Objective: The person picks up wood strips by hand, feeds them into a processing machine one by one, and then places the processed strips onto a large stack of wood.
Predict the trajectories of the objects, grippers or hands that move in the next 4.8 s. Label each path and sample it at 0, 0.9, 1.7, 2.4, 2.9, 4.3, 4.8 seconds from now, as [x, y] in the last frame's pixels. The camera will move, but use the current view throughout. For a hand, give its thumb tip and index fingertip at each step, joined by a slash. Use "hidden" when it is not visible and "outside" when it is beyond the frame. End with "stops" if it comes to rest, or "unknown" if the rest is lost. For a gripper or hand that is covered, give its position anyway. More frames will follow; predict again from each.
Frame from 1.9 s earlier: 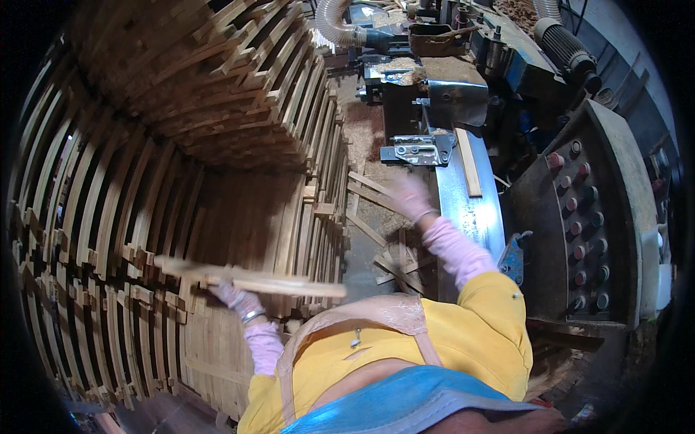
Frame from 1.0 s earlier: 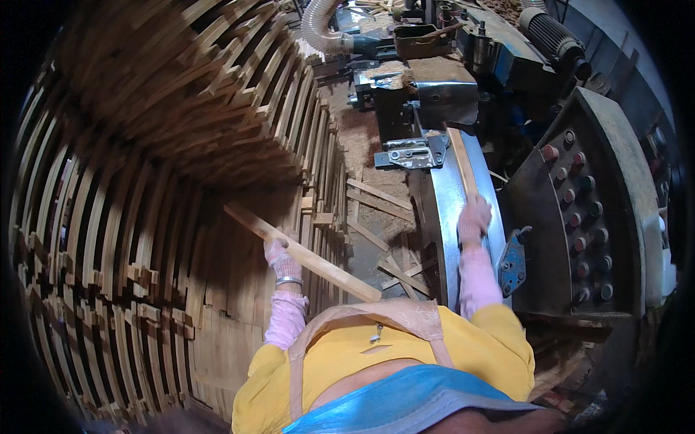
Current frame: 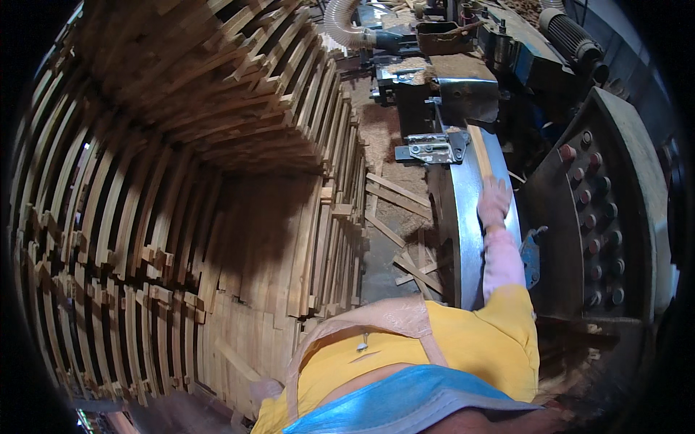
wood strip: [241, 363] [473, 191] [471, 142] hidden hidden hidden hidden
wood strip: hidden hidden [306, 199] [483, 150] [474, 136] hidden hidden
wood strip: hidden hidden [298, 215] [348, 207] [388, 167] hidden hidden
left hand: [265, 375]/[255, 378] [227, 260]/[213, 251] [315, 228]/[295, 216] [346, 187]/[349, 192] [382, 157]/[381, 148] unknown
right hand: [485, 191]/[487, 182] [490, 243]/[499, 227] [327, 247]/[328, 228] [482, 178]/[489, 165] [412, 219]/[409, 208] outside outside

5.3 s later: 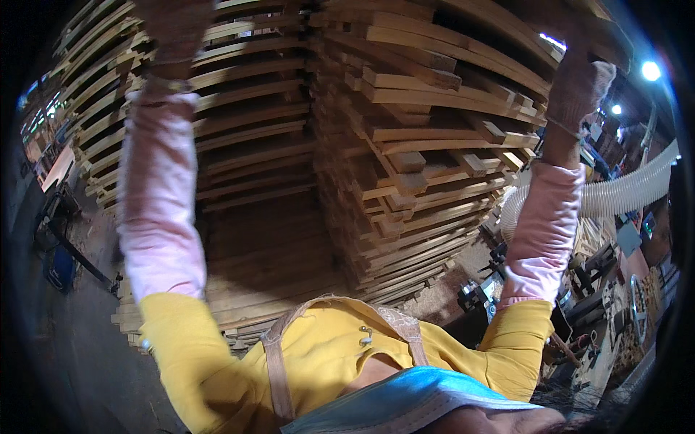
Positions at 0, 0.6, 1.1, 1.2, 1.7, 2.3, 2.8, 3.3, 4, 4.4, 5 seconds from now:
bundle of wood strips: [445, 16] outside outside outside [141, 110] [257, 300] [269, 297] stops
wood strip: hidden hidden hidden hidden hidden [262, 349] [285, 367] outside outside outside [445, 418]
wood strip: hidden hidden hidden hidden hidden [267, 362] [295, 374] outside outside outside [494, 415]
wood strip: hidden hidden hidden hidden hidden [227, 263] [224, 269] [233, 270] [241, 271] [240, 274] [236, 268]
right hand: [567, 35]/[577, 29] [512, 9]/[531, 12] outside unknown

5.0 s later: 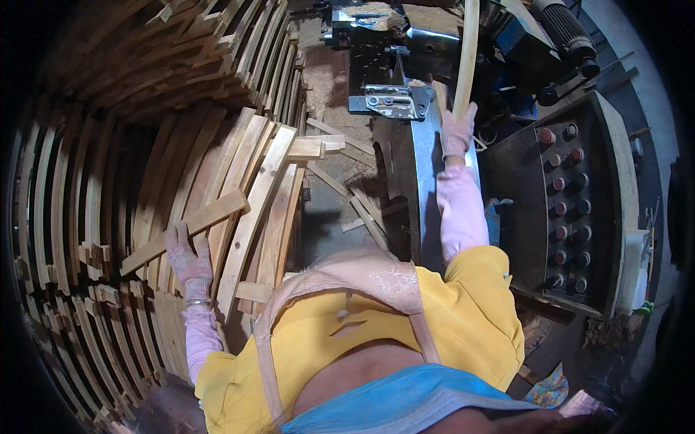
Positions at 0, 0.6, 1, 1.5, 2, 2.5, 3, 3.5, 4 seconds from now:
wood strip: [467, 63] [454, 150] [455, 118] hidden hidden hidden hidden hidden hidden
wood strip: [185, 230] [193, 190] [191, 148] [441, 129] [452, 133] [447, 114] hidden hidden hidden
pale knotted wood strip: [251, 214] [251, 214] [251, 214] [251, 214] [241, 200] [347, 119] [449, 128] [446, 116] hidden
wood strip: hidden hidden hidden hidden hidden [216, 206] [238, 184] [308, 77] [452, 167]
wood strip: hidden hidden hidden hidden hidden [202, 206] [224, 179] [297, 72] [463, 177]
left hand: [202, 241]/[181, 224] [193, 211]/[174, 196] [188, 99]/[198, 105] [290, 192]/[270, 165] [239, 240]/[226, 214] [346, 124]/[334, 106] [232, 221]/[218, 192] [330, 88]/[319, 76] [362, 189]/[359, 179]
right hand: [449, 117]/[473, 111] [455, 208]/[460, 204] [428, 124]/[430, 118] [439, 191]/[445, 179] [448, 186]/[455, 167] [363, 159]/[362, 142] [451, 172]/[455, 159] [374, 164]/[376, 129] [449, 250]/[462, 237]

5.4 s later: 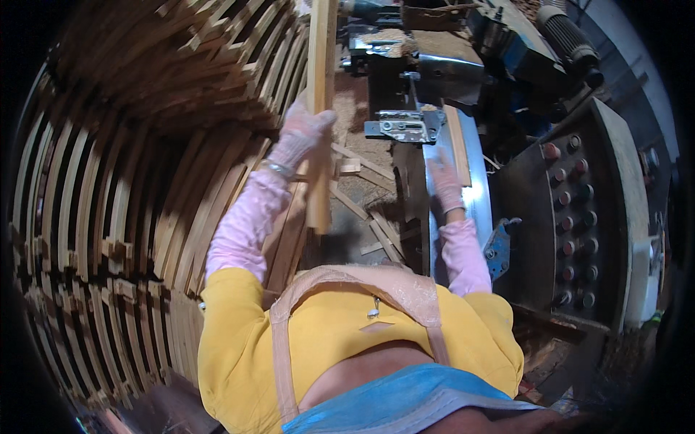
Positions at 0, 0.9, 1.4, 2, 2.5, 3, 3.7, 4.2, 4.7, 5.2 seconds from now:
wood strip: [326, 114] [449, 139] [440, 112] hidden hidden hidden hidden hidden hidden hidden
wood strip: [315, 109] [465, 114] [461, 204] [451, 139] hidden hidden hidden hidden hidden hidden
wood strip: hidden hidden [174, 210] [239, 188] [435, 175] [453, 130] hidden hidden hidden hidden
wood strip: hidden hidden hidden hidden hidden [217, 199] [456, 195] [449, 141] hidden hidden
wood strip: hidden hidden hidden hidden hidden [206, 188] [464, 198] [456, 115] [457, 171] [450, 135]
wood strip: hidden hidden hidden hidden hidden hidden hidden [252, 200] [250, 209] [338, 115]
wood strip: hidden hidden hidden hidden hidden hidden hidden [236, 197] [238, 206] [349, 112]
left hand: [332, 115]/[321, 98] [304, 158]/[291, 141] [176, 204]/[171, 208] [225, 202]/[221, 197] [220, 184]/[201, 176] [223, 198]/[211, 179] [342, 210]/[348, 177] [266, 236]/[253, 202] [231, 259]/[218, 228] [357, 128]/[346, 107]
right hand: [423, 174]/[428, 159] [460, 178]/[479, 165] [462, 274]/[478, 262] [417, 161]/[422, 146] [437, 249]/[452, 225] [435, 150]/[438, 143] [456, 266]/[474, 252] [453, 183]/[469, 171] [456, 235]/[467, 224] [388, 188]/[395, 160]

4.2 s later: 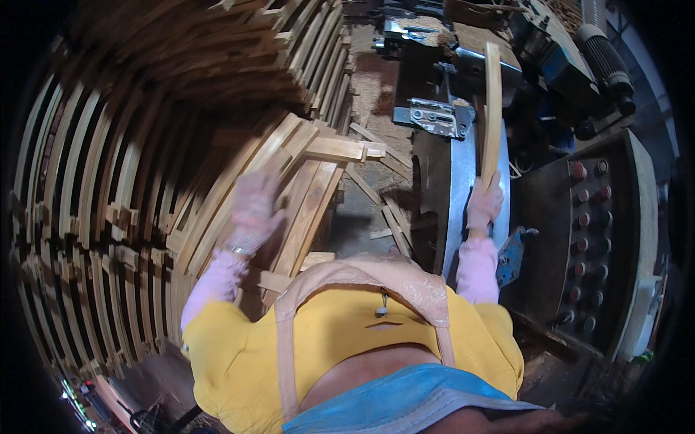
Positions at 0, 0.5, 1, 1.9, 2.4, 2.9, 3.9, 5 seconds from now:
wood strip: [492, 117] [485, 174] [485, 136] hidden hidden hidden hidden hidden
wood strip: [271, 174] [267, 182] [376, 97] [479, 169] [479, 181] [485, 213] hidden hidden
wood strip: [255, 168] [255, 178] [389, 96] [512, 155] [508, 193] [506, 237] [487, 164] hidden
wood strip: hidden hidden [240, 195] [240, 195] [240, 195] [240, 195] [240, 195] [477, 197]
wood strip: hidden hidden [230, 188] [230, 188] [230, 188] [230, 188] [230, 188] [495, 207]
left hand: [281, 213]/[273, 175] [241, 232]/[232, 199] [396, 114]/[386, 90] [413, 210]/[412, 189] [450, 221]/[454, 196] [474, 264]/[486, 235] [292, 193]/[284, 164] [373, 204]/[386, 176]
right hand: [478, 185]/[496, 176] [473, 237]/[485, 228] [414, 179]/[426, 152] [478, 220]/[502, 215] [463, 260]/[490, 255] [450, 307]/[476, 301] [475, 220]/[483, 210] [463, 283]/[483, 276]

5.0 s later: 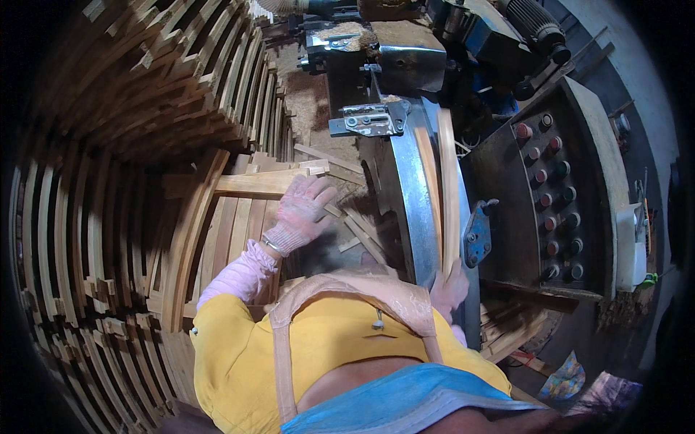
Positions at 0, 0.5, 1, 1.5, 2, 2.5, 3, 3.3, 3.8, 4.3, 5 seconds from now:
wood strip: [430, 184] [415, 116] hidden hidden hidden hidden hidden hidden hidden hidden hidden
wood strip: [450, 190] [421, 105] [432, 158] [424, 130] hidden hidden hidden hidden hidden hidden hidden
wood strip: [193, 239] [193, 239] [207, 215] [323, 117] [432, 186] [424, 125] hidden hidden hidden hidden hidden
wood strip: [182, 235] [182, 235] [198, 211] [314, 113] [444, 194] [428, 99] [436, 171] [428, 148] [426, 128] hidden hidden
wood strip: hidden hidden hidden [179, 243] [179, 243] [179, 243] [192, 219] [215, 212] [362, 153] [431, 149] [424, 112]
wood strip: [241, 188] [241, 188] [241, 188] [241, 188] [241, 188] [241, 188] [241, 188] [241, 188] [241, 188] [253, 178] [404, 160]
wood strip: [241, 179] [241, 179] [241, 179] [241, 179] [241, 179] [241, 179] [241, 179] [241, 179] [241, 179] [253, 167] [416, 156]
left hand: [327, 218]/[333, 188] [247, 197]/[234, 170] [203, 242]/[187, 213] [339, 113]/[322, 91] [360, 195]/[354, 180] [278, 183]/[265, 161] [193, 242]/[177, 222] [223, 216]/[220, 194] [323, 183]/[344, 154] [234, 185]/[239, 162] [403, 155]/[397, 144]
right hand: [438, 270]/[456, 258] [427, 181]/[444, 168] [438, 223]/[452, 209] [370, 187]/[382, 151] [438, 268]/[456, 251] [432, 173]/[447, 157] [445, 247]/[458, 234] [432, 194]/[437, 189] [394, 230]/[406, 201] [436, 207]/[441, 202] [406, 249]/[425, 222]

